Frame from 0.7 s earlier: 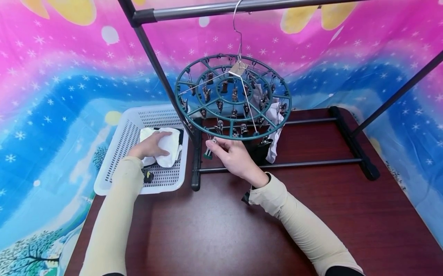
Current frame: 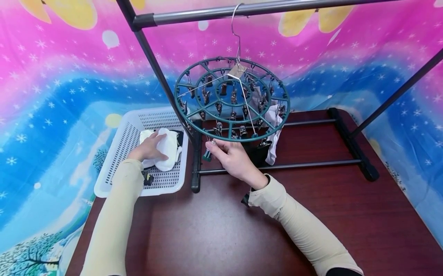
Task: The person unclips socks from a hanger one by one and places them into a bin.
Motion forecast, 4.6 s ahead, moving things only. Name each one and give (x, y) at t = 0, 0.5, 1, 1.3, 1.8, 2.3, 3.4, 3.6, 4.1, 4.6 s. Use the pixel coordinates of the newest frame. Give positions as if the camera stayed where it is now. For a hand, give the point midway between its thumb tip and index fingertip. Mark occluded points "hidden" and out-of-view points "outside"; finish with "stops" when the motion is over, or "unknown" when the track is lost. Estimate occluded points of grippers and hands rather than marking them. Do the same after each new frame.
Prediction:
black sock: hidden hidden hidden hidden hidden (231, 167) (226, 170) (218, 175) (205, 178) (199, 181)
left hand: (168, 146) (169, 149) (168, 150) (167, 149) (164, 144) (178, 155) (225, 166) (222, 173) (207, 177) (201, 178)
right hand: (210, 150) (211, 149) (210, 151) (211, 152) (205, 165) (257, 124) (268, 131) (262, 136) (252, 139) (252, 137)

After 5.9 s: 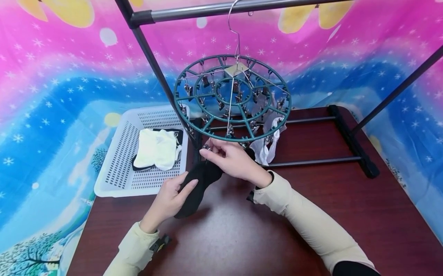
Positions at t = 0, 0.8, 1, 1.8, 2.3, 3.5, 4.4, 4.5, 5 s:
black sock: (198, 184) (197, 192) (193, 198) (165, 168) (147, 150) (164, 137) stops
left hand: (199, 182) (203, 184) (202, 185) (168, 160) (155, 137) (160, 127) (158, 136) stops

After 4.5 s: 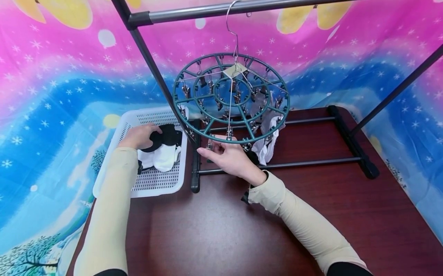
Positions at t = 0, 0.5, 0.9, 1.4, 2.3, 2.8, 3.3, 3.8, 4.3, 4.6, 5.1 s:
black sock: (253, 158) (253, 158) (253, 158) (253, 158) (253, 158) (228, 170) (217, 173) (198, 176) (188, 180) stops
left hand: (156, 137) (156, 135) (156, 136) (157, 138) (193, 162) (222, 168) (218, 180) (197, 182) (184, 182) (182, 182) (182, 185)
right hand: (209, 154) (209, 154) (209, 154) (203, 155) (277, 102) (273, 117) (259, 131) (246, 139) (218, 165) (204, 164) (198, 146)

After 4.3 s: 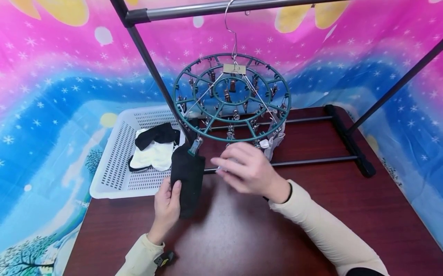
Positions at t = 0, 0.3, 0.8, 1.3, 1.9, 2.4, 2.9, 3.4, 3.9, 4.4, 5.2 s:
black sock: (188, 180) (186, 180) (187, 182) (188, 182) (188, 183) (183, 192) (178, 194) (162, 179) (157, 171) (160, 152) (157, 149)
left hand: (182, 181) (180, 182) (181, 185) (180, 184) (179, 184) (179, 185) (173, 182) (159, 168) (157, 160) (164, 145) (161, 145)
right hand: (217, 165) (203, 163) (197, 146) (201, 141) (200, 141) (201, 144) (203, 146) (201, 146) (204, 149) stops

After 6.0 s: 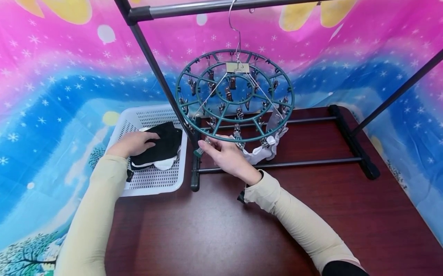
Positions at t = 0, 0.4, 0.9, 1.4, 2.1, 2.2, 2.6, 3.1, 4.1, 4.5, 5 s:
white sock: hidden hidden hidden hidden (230, 158) (230, 158) (230, 158) (230, 158) (218, 165) (199, 175) (184, 185)
left hand: (158, 142) (151, 143) (149, 152) (156, 156) (156, 157) (156, 157) (157, 156) (166, 147) (213, 164) (194, 165) (175, 170)
right hand: (202, 146) (201, 145) (201, 143) (200, 144) (221, 147) (241, 128) (284, 93) (282, 102) (270, 121) (267, 127) (264, 129)

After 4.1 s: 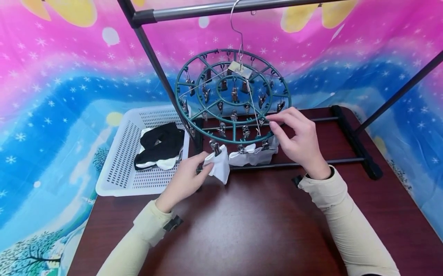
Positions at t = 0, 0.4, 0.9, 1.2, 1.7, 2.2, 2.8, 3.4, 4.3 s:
white sock: (219, 165) (200, 174) (186, 184) (183, 183) (183, 184) (185, 185) (185, 186) (184, 187) (158, 178)
left hand: (215, 164) (196, 164) (177, 170) (179, 172) (184, 173) (187, 176) (188, 175) (187, 175) (164, 162)
right hand: (271, 121) (267, 127) (265, 129) (258, 130) (211, 171) (197, 154) (201, 154) stops

